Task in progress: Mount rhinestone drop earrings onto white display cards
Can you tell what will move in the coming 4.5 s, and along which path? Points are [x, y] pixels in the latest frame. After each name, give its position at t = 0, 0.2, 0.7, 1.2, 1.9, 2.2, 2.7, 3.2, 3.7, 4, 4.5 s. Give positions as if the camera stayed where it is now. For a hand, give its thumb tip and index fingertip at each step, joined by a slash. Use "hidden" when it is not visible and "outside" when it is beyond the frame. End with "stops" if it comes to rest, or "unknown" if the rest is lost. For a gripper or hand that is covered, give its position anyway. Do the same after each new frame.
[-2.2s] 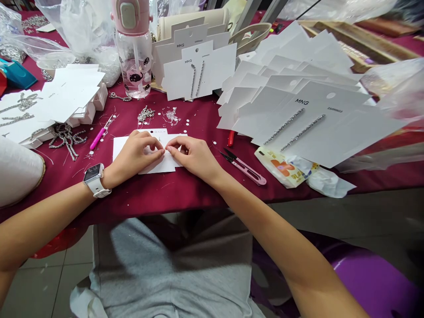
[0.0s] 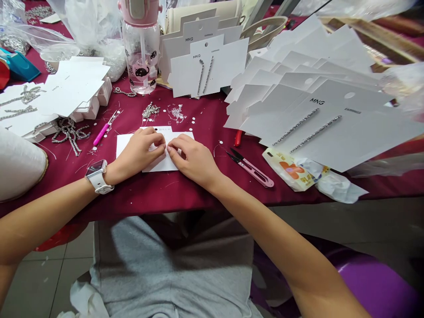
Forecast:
right hand: [169, 149]/[168, 155] [174, 153]/[176, 160] [179, 156]/[184, 161] [166, 160]/[172, 155] [164, 156]/[169, 153] [170, 153]/[170, 155] [168, 156]/[169, 152] [174, 159]/[170, 156] [179, 158]/[172, 153] [179, 160]/[167, 156] [168, 157]/[167, 159]

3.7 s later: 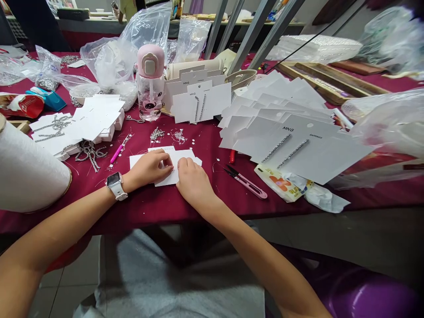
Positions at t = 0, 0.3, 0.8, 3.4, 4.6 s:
left hand: [170, 168]/[168, 169] [171, 168]/[169, 169] [171, 168]/[168, 168] [146, 149]/[144, 151] [150, 145]/[146, 137]
right hand: [185, 174]/[179, 169] [185, 175]/[175, 172] [176, 172]/[175, 175] outside [182, 126]/[176, 125]

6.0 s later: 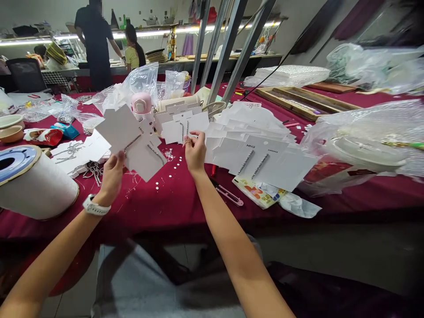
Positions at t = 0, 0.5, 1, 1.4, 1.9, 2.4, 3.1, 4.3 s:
white display card with rhinestone drop earrings: [131, 144] [158, 142] [155, 147] [159, 153] [158, 154] [157, 152] [162, 157] [162, 158]
left hand: [122, 151]/[120, 164] [159, 160]/[152, 165] [160, 164]/[162, 168] [163, 164]/[161, 163] [164, 165]/[163, 165] [164, 162]/[165, 160] [165, 169]/[164, 165] [166, 169]/[165, 166]
right hand: [186, 136]/[188, 134] [195, 129]/[189, 133] [197, 128]/[192, 127] [201, 127]/[198, 129] [177, 136]/[177, 141] [171, 139]/[174, 142] [171, 146]/[168, 151] [172, 146]/[170, 150]

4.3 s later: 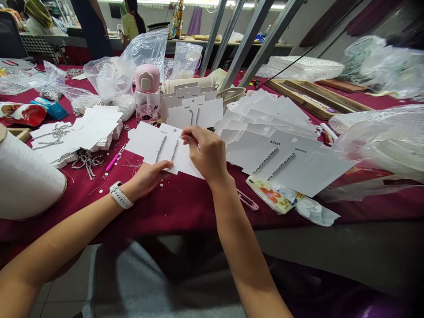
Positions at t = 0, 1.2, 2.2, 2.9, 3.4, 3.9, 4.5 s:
right hand: [185, 135]/[181, 140] [193, 142]/[182, 145] [186, 130]/[180, 130] [189, 124]/[197, 146] [185, 128]/[182, 142] [193, 123]/[192, 148] [177, 154]/[184, 163]

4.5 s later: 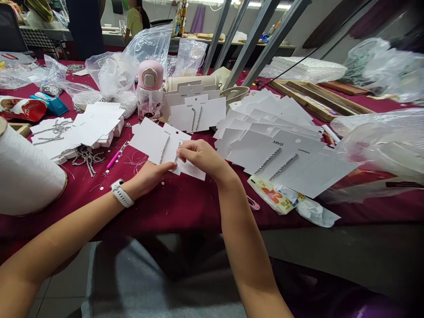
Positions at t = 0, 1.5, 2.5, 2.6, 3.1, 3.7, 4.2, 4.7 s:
left hand: [179, 164]/[180, 152] [180, 164]/[180, 151] [177, 163]/[176, 157] [177, 162]/[176, 155] [176, 161]/[176, 157] stops
right hand: [180, 152]/[186, 161] [181, 152]/[186, 161] [175, 153]/[179, 163] [174, 153]/[178, 163] [172, 147]/[179, 160] [181, 155]/[175, 158] [176, 149]/[173, 150] [173, 148]/[171, 149]

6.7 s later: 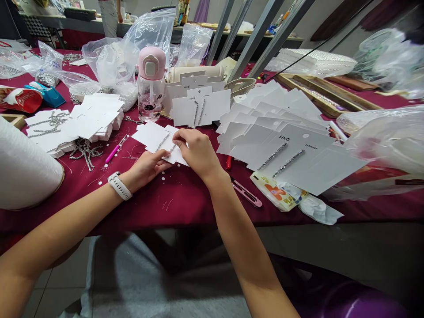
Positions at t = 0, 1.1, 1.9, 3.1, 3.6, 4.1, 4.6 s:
white display card with rhinestone drop earrings: [166, 145] [166, 144] [165, 143] [165, 141] [161, 133] [162, 128] [162, 128]
left hand: [170, 155]/[172, 150] [170, 154]/[171, 148] [169, 153]/[171, 148] [170, 153]/[171, 148] [163, 144]/[163, 136] [153, 144]/[160, 133] [167, 145]/[164, 131]
right hand: [179, 142]/[174, 146] [173, 143]/[170, 144] [171, 144]/[168, 145] [172, 144]/[172, 146] [184, 130]/[182, 129] stops

